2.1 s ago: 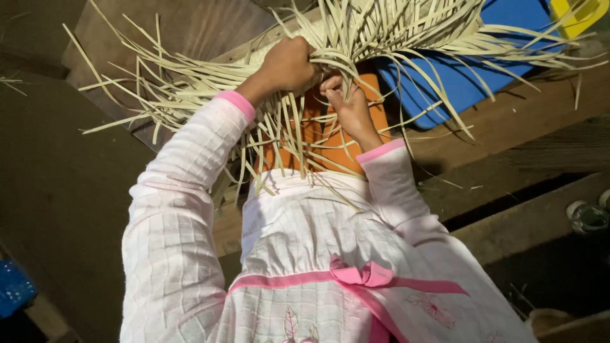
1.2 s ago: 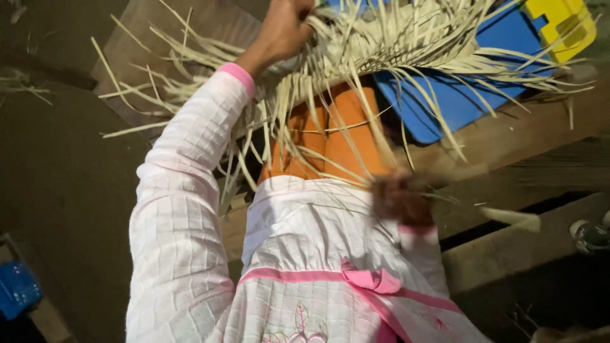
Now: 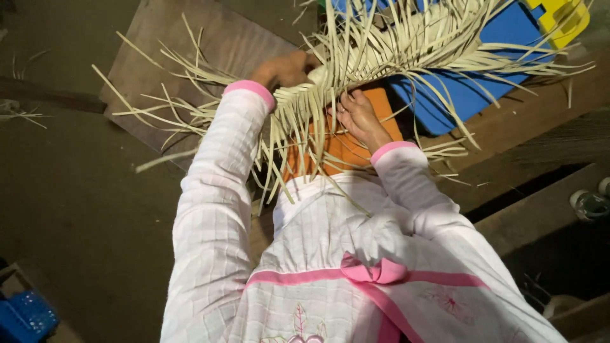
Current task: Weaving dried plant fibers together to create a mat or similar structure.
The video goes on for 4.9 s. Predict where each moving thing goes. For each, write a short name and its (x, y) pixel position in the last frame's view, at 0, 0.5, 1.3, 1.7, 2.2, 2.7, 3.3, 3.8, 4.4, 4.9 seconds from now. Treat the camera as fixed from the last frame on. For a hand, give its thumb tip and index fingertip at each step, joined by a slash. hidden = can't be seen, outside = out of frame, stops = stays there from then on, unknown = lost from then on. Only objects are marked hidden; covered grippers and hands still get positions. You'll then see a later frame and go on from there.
woven straw mat with loose fiber ends: (338, 67) (337, 69) (328, 77) (324, 73) (322, 76) (316, 76) (322, 74) (318, 72) (315, 79) (316, 73)
left hand: (307, 88)/(321, 72) (291, 89)/(310, 78) (325, 87)/(307, 71) (332, 77)/(332, 70) (307, 42)/(308, 41) (281, 107)/(288, 79) (335, 91)/(332, 84) (335, 94)/(332, 93) (209, 80)/(204, 77) (263, 76)/(264, 76)
right hand: (342, 96)/(342, 86) (333, 98)/(335, 92) (340, 95)/(333, 89) (336, 91)/(331, 95) (343, 79)/(342, 80) (330, 59)/(326, 37) (338, 94)/(335, 95) (334, 96)/(334, 95) (333, 94)/(329, 90) (339, 85)/(335, 72)

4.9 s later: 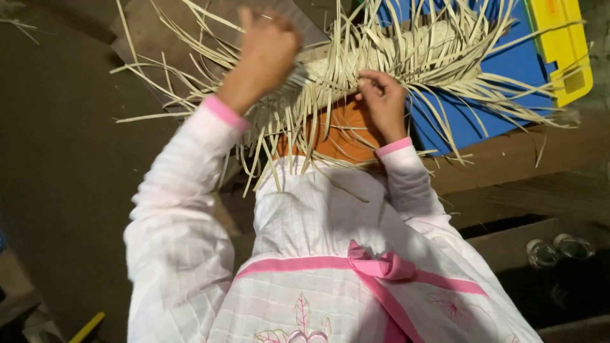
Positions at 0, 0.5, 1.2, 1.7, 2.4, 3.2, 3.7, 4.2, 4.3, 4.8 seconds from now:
left hand: (287, 57)/(288, 58) (320, 84)/(311, 89) (309, 76)/(304, 84) (314, 73)/(307, 84) (320, 80)/(308, 87) (324, 85)/(314, 94) (323, 83)/(313, 92) (324, 82)/(313, 93) (322, 85)/(313, 95) (318, 86)/(309, 95)
right hand: (361, 86)/(360, 72) (332, 79)/(331, 79) (322, 76)/(324, 73) (323, 99)/(319, 91) (324, 94)/(320, 91) (347, 68)/(349, 72) (336, 79)/(335, 80) (322, 105)/(323, 101) stops

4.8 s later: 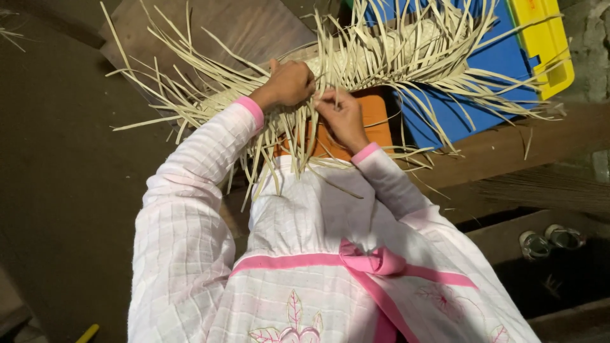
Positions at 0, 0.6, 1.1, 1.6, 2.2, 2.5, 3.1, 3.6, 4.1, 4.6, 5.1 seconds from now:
left hand: (311, 88)/(302, 98) (318, 86)/(306, 95) (319, 88)/(315, 94) (319, 88)/(310, 101) (319, 83)/(310, 98) (314, 83)/(304, 93) (319, 89)/(312, 99) (318, 87)/(313, 98) (313, 88)/(307, 95) (317, 88)/(311, 97) (318, 94)/(312, 103)
right hand: (315, 106)/(317, 103) (321, 110)/(316, 112) (324, 103)/(319, 102) (335, 82)/(331, 85) (332, 77)/(330, 74) (325, 109)/(326, 103) (333, 97)/(327, 89) (324, 91)/(325, 88) (326, 91)/(328, 93) (323, 96)/(322, 103) (351, 58)/(349, 58)

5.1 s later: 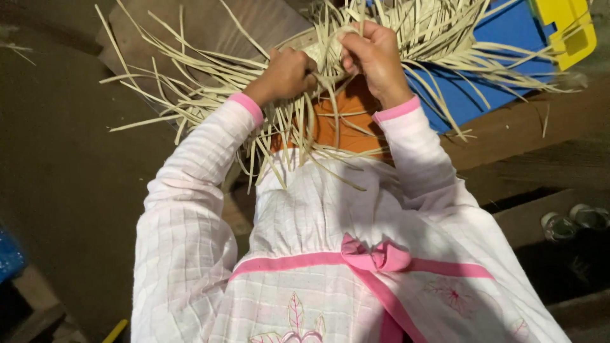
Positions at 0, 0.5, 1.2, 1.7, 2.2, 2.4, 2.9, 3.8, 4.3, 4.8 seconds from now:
right hand: (343, 37)/(342, 37) (330, 68)/(326, 65) (328, 84)/(328, 78) (325, 91)/(322, 92) (345, 48)/(340, 43) (334, 72)/(332, 71) (332, 91)/(330, 88) (330, 87)/(324, 87) (340, 67)/(331, 65) (332, 78)/(327, 79)

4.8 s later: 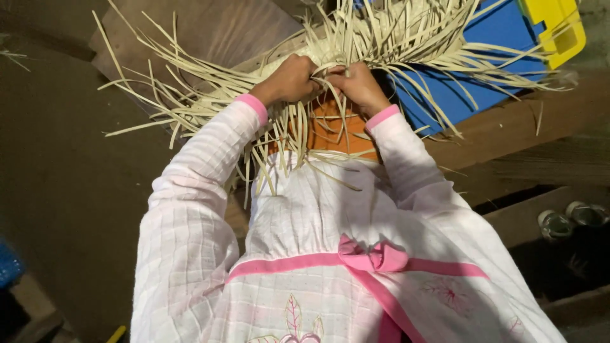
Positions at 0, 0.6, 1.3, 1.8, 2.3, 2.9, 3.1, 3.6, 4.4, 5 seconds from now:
left hand: (314, 87)/(310, 88) (320, 89)/(311, 88) (312, 85)/(315, 85) (319, 87)/(317, 88) (330, 88)/(317, 92) (322, 79)/(326, 76) (343, 65)/(348, 63) (317, 80)/(316, 82) (315, 78)/(315, 75) (322, 87)/(324, 81)
right hand: (329, 80)/(325, 81) (329, 101)/(326, 96) (328, 93)/(326, 90) (338, 80)/(338, 74) (335, 86)/(331, 82) (333, 86)/(329, 80) (330, 85)/(328, 77) (327, 81)/(330, 73) (336, 73)/(341, 74) (337, 120)/(336, 113)

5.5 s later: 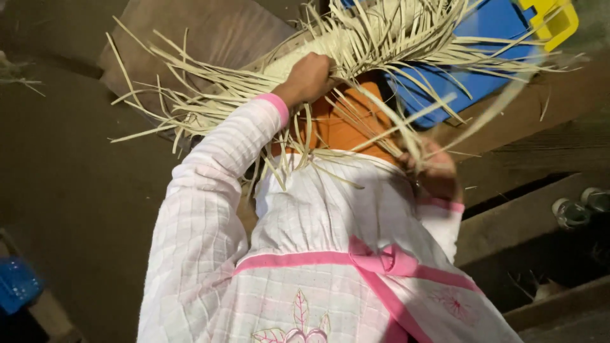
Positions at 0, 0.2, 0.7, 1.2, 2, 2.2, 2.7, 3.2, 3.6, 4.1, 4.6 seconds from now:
woven straw mat with loose fiber ends: (329, 52) (331, 54) (343, 58) (340, 53) (326, 39) (329, 37) (336, 64) (353, 57) (350, 60) (348, 61) (347, 55)
left hand: (334, 80)/(328, 81) (336, 78)/(328, 78) (356, 25)/(343, 25) outside (205, 82)/(203, 73) (187, 86)/(184, 77) (317, 55)/(315, 43) (333, 79)/(326, 56) (330, 77)/(325, 60) (336, 73)/(331, 55) (321, 68)/(327, 50)
right hand: (418, 152)/(419, 137) (466, 138)/(483, 150) (342, 130)/(344, 122) (401, 145)/(413, 131) (435, 134)/(440, 125) (427, 121)/(431, 111) (366, 84)/(361, 81) (371, 69)/(371, 76) (371, 72)/(369, 83) (366, 78)/(369, 87) (361, 80)/(367, 80)

